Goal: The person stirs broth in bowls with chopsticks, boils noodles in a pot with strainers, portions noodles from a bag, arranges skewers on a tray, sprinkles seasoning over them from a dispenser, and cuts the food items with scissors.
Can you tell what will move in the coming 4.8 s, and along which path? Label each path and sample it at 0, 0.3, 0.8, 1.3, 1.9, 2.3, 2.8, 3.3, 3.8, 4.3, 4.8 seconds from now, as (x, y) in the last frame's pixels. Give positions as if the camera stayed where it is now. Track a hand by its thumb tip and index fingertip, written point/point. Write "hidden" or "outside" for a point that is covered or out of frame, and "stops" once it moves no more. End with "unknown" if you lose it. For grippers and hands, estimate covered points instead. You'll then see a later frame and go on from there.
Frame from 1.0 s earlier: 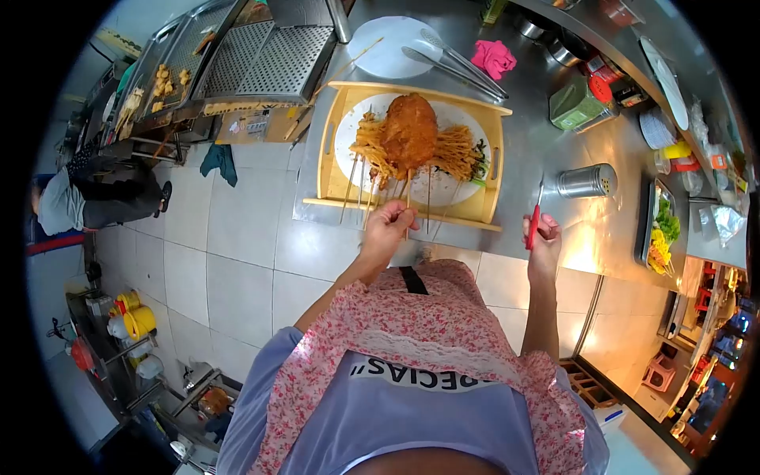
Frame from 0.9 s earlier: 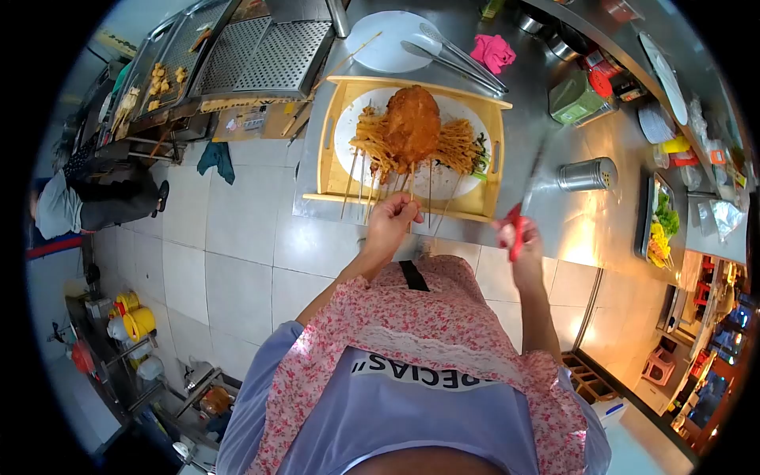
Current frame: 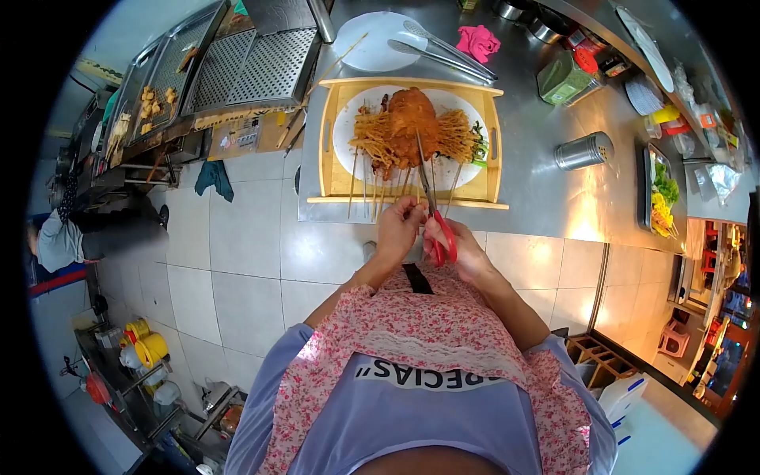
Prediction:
red-handled scissors: (432, 204) (430, 199) (429, 194) (427, 183) (427, 173) (426, 170) (436, 172) (428, 203) (423, 199) (429, 186) (427, 174)
left hand: (422, 206)/(424, 209) (417, 206)/(419, 210) (413, 211)/(413, 215) (411, 211)/(414, 213) (410, 219)/(411, 222) (405, 219)/(406, 221) (390, 211)/(398, 215) (401, 197)/(409, 199) (398, 201)/(402, 203) (405, 207)/(409, 214) (400, 215)/(404, 222)
right hand: (433, 218)/(424, 235) (427, 212)/(424, 229) (424, 202)/(421, 223) (424, 192)/(421, 214) (423, 178)/(421, 201) (425, 171)/(418, 196) (440, 181)/(429, 201) (437, 226)/(427, 241) (434, 210)/(418, 233) (440, 190)/(420, 217) (439, 174)/(421, 199)

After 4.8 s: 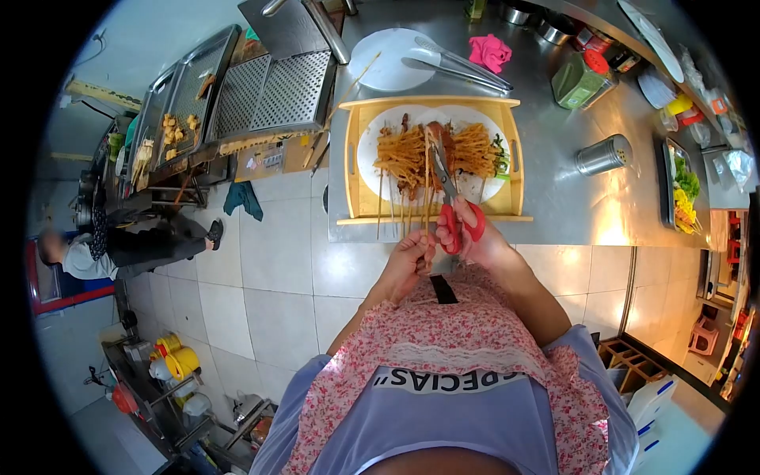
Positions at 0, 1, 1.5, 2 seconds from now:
red-handled scissors: (450, 195) (506, 146) (484, 128) (488, 120)
left hand: (426, 235)/(431, 242) (399, 236)/(407, 247) stops
right hand: (462, 194)/(446, 219) (529, 166)/(536, 139) (515, 126)/(504, 110) (523, 140)/(512, 98)

